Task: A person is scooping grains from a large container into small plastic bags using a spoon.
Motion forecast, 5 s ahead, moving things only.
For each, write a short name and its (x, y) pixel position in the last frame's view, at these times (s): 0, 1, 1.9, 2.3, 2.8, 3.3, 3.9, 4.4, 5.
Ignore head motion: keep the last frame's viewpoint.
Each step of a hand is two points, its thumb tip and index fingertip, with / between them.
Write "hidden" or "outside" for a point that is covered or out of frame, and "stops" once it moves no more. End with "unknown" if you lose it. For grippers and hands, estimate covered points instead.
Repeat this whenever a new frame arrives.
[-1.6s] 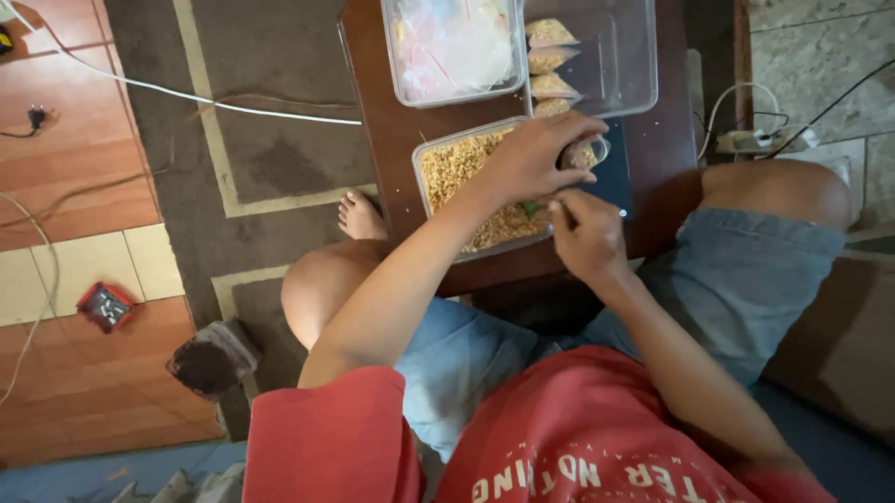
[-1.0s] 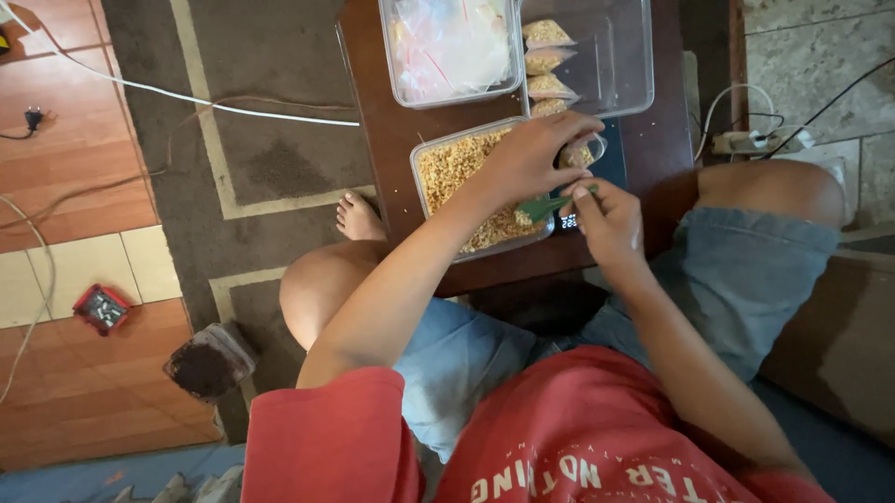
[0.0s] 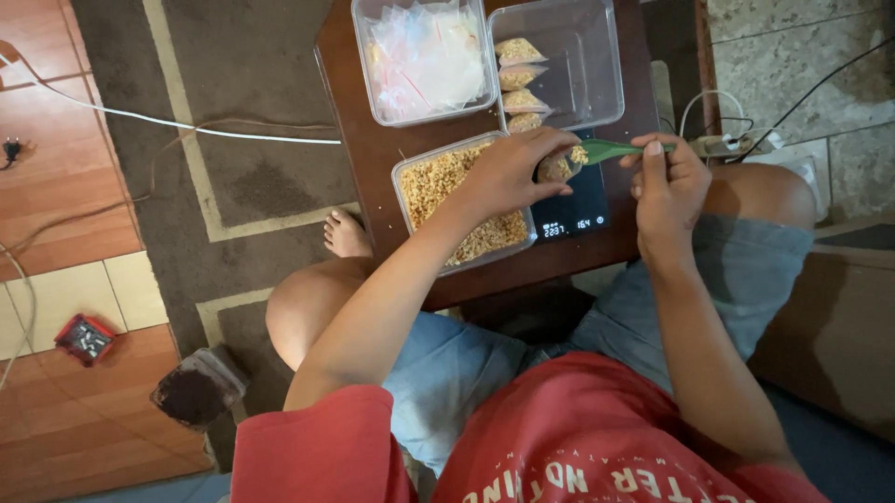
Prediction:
green plastic spoon: (615, 149) (610, 149) (608, 150) (565, 206) (526, 216) (540, 211) (538, 215) (548, 209) (614, 156)
right hand: (657, 140)/(633, 142) (652, 141)/(628, 145) (655, 143)/(629, 149) (596, 185)/(580, 193) (541, 209)/(532, 214) (562, 200)/(547, 205) (562, 200)/(545, 205) (576, 192)/(561, 197) (648, 146)/(633, 149)

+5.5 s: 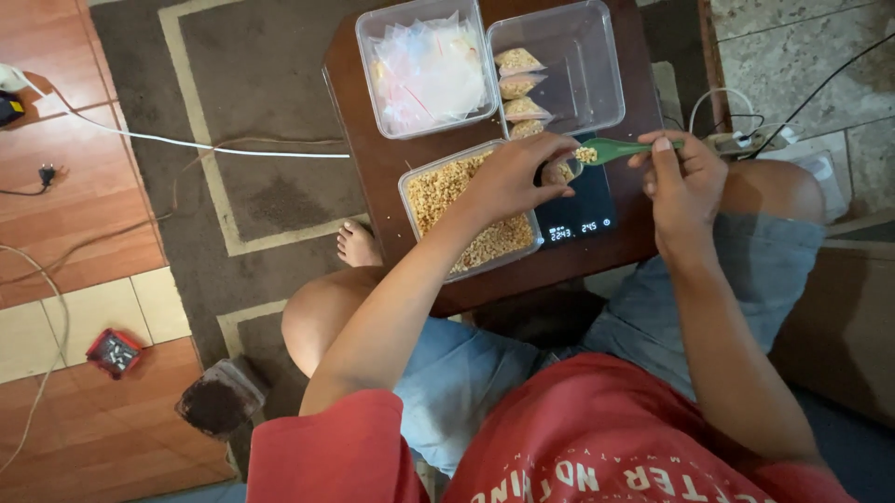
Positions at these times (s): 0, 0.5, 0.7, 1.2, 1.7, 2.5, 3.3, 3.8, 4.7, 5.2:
green plastic spoon: (621, 149) (616, 150) (614, 151) (611, 151) (606, 154) (608, 151) (526, 226) (540, 216) (565, 202) (613, 150)
right hand: (661, 137)/(638, 140) (656, 139)/(633, 142) (649, 140)/(629, 143) (647, 140)/(628, 143) (651, 140)/(626, 145) (653, 142)/(630, 149) (542, 217)/(532, 222) (563, 203)/(548, 210) (596, 182)/(577, 188) (653, 139)/(630, 141)

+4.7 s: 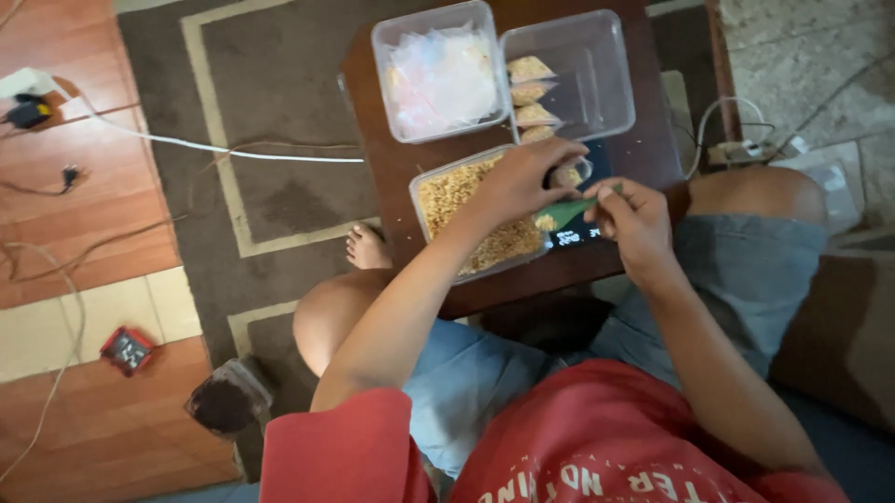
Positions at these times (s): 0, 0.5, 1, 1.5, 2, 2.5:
green plastic spoon: (575, 208) (623, 158) (622, 155) (621, 156) stops
right hand: (606, 190)/(587, 195) (664, 147)/(640, 149) (665, 145)/(640, 147) (662, 147)/(637, 150) stops

